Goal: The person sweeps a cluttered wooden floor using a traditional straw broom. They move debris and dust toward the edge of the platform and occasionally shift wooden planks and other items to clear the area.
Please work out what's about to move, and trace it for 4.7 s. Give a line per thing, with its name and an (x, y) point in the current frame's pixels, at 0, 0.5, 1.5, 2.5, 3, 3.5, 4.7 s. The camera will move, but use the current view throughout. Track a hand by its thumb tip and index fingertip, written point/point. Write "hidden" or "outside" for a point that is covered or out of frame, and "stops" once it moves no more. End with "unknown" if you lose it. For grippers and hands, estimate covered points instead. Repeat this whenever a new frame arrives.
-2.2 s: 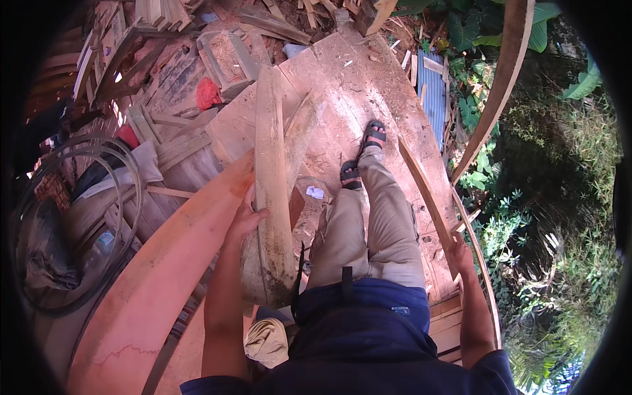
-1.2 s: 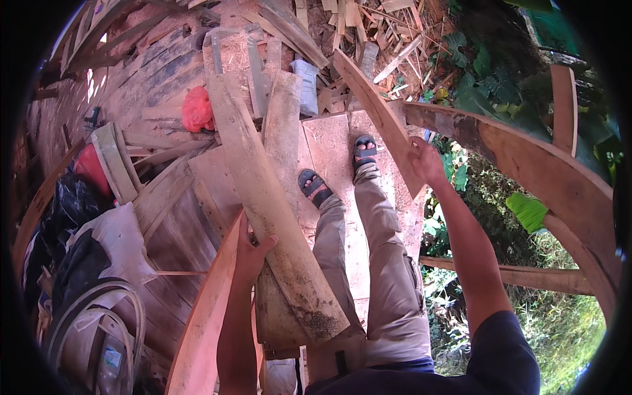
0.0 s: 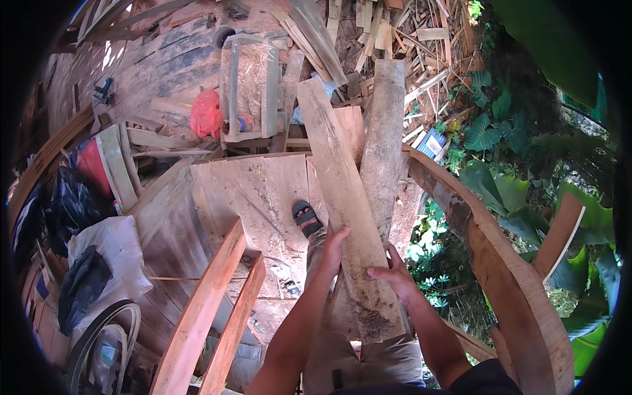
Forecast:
bundle of weathered wooden planks: (357, 207) (371, 164) hidden hidden hidden hidden hidden
left hand: (348, 229)/(341, 211) (372, 182)/(356, 173) (337, 313)/(332, 306) (337, 372)/(338, 366) (368, 369)/(369, 361) (390, 362)/(390, 355) (374, 366)/(375, 356)
right hand: (370, 270)/(385, 242) (389, 218)/(399, 184) (419, 224)/(422, 215) (387, 263)/(386, 260) (380, 243)/(377, 238) (307, 242)/(308, 237) (266, 298)/(266, 294)

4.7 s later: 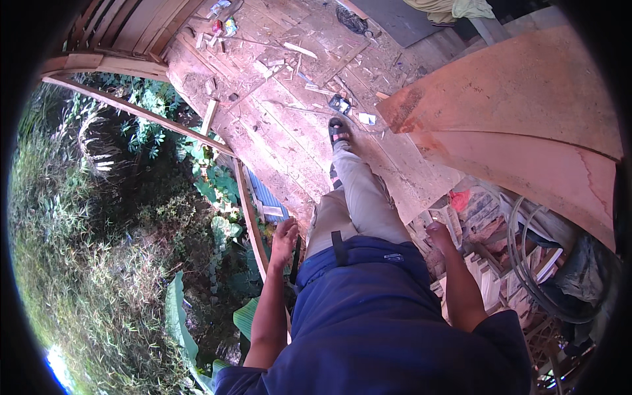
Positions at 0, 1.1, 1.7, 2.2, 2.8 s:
left hand: (295, 227)/(293, 220) (308, 251)/(306, 250) (267, 199)/(264, 194) (210, 154)/(215, 159) (246, 135)/(244, 141)
right hand: (426, 230)/(427, 229) (415, 130)/(416, 134) (415, 129)/(411, 124) (378, 122)/(382, 122) (370, 54)/(375, 48)

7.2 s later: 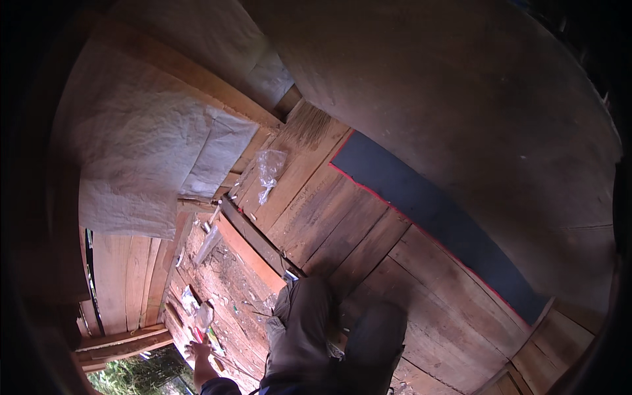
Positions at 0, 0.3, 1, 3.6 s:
large grey plywood sheet: hidden (480, 97) (585, 170) (501, 87)
straw broom with red band: (311, 128) (311, 128) hidden (300, 183)
left hand: (208, 344)/(188, 341) (288, 245)/(278, 226) (256, 266)/(246, 257) (315, 190)/(298, 170)

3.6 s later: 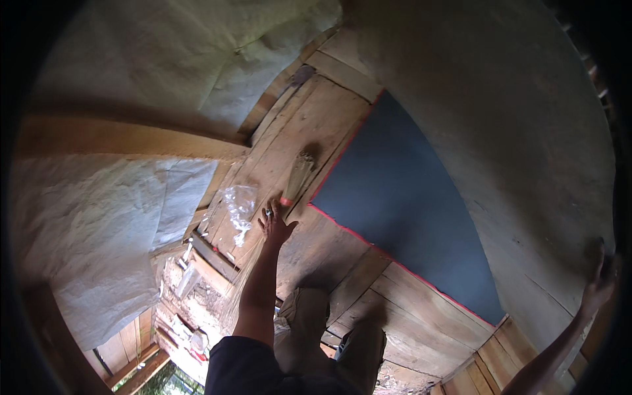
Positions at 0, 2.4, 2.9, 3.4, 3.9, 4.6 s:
large grey plywood sheet: (513, 148) hidden hidden hidden (85, 97) (158, 123)
straw broom with red band: (276, 222) hidden (241, 289) (241, 289) (241, 289) (260, 301)
left hand: (292, 222)/(271, 201) (46, 134)/(163, 64) unknown

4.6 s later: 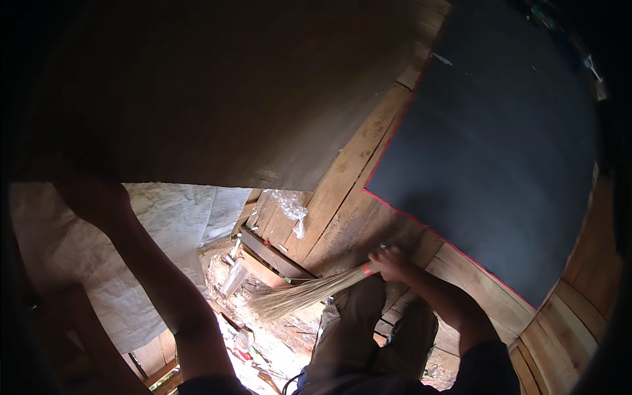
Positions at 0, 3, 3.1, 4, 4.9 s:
straw broom with red band: (321, 288) (347, 282) (366, 274) (349, 272) (374, 309)
long thin reddish wooden slat: (265, 274) (265, 274) (265, 274) (281, 344) (266, 358)
right hand: (385, 267)/(380, 257) (412, 295)/(405, 279) (422, 288)/(417, 271) (426, 296)/(425, 278) (419, 350)/(420, 339)

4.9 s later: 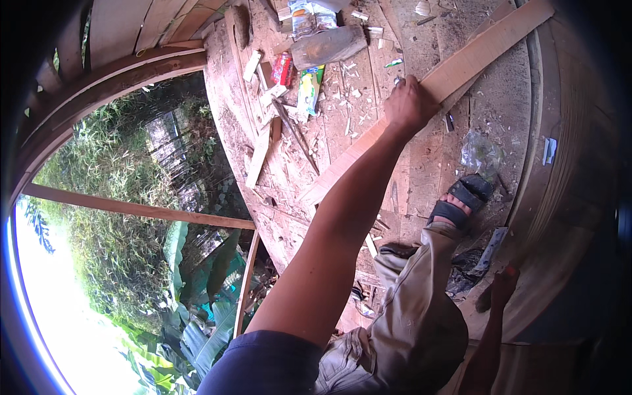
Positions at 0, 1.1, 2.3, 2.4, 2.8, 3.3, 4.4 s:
straw broom with red band: (548, 202) (355, 161) (259, 193) (257, 221) (511, 84) (413, 116) (196, 226)
long thin reddish wooden slat: (420, 99) (197, 109) hidden hidden hidden hidden hidden
left hand: (441, 109)/(413, 86) (203, 203)/(189, 188) (217, 294)/(224, 287) (211, 291)/(217, 284) (226, 316)/(231, 311) (240, 342)/(245, 334) (234, 323)/(238, 317)
right hand: (500, 278)/(511, 269) (372, 284)/(385, 266) (335, 289)/(323, 239) (351, 333)/(339, 290) (465, 260)/(507, 219) (451, 309)/(483, 269) (244, 275)/(230, 244)

